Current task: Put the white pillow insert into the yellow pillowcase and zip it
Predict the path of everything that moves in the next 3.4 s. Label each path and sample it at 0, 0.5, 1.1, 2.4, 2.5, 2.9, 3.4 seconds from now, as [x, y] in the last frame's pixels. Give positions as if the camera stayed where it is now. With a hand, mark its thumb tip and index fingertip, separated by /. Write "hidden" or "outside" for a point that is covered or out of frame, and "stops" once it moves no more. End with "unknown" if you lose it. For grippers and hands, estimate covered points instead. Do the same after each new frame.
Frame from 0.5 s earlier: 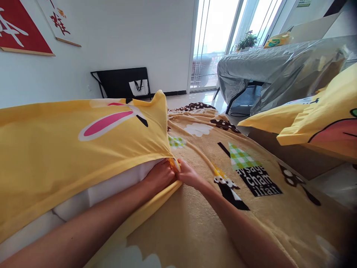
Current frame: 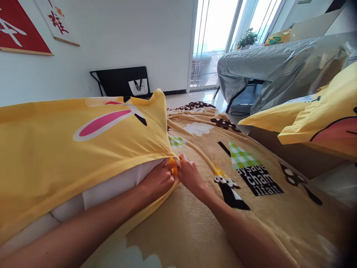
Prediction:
yellow bunny pillowcase: [84, 150] [81, 153] [80, 153] [73, 157] [73, 157] [78, 155] [73, 159]
left hand: [173, 176]/[172, 178] [173, 171]/[174, 172] [174, 174]/[175, 172] [173, 177]/[172, 178] [175, 176]/[174, 177] [176, 183]/[176, 184] unknown

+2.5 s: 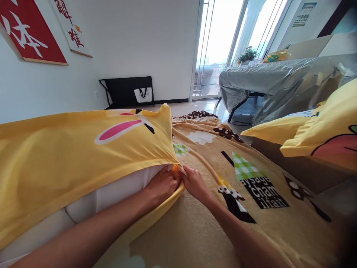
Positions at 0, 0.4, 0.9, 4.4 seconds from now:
yellow bunny pillowcase: [84, 160] [87, 158] [83, 162] [95, 157]
white pillow insert: [98, 201] [102, 200] hidden [107, 203]
left hand: [179, 184]/[178, 185] [180, 191]/[179, 192] unknown
right hand: [181, 172]/[181, 177] [180, 173]/[177, 176] [181, 173]/[182, 179] [185, 174]/[183, 170]

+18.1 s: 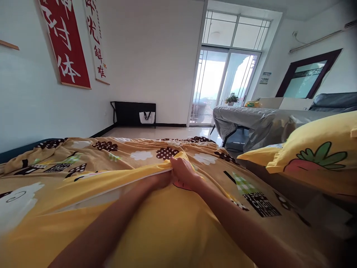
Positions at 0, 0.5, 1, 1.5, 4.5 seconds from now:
yellow bunny pillowcase: [134, 216] [127, 226] [127, 226] [122, 225] [118, 226]

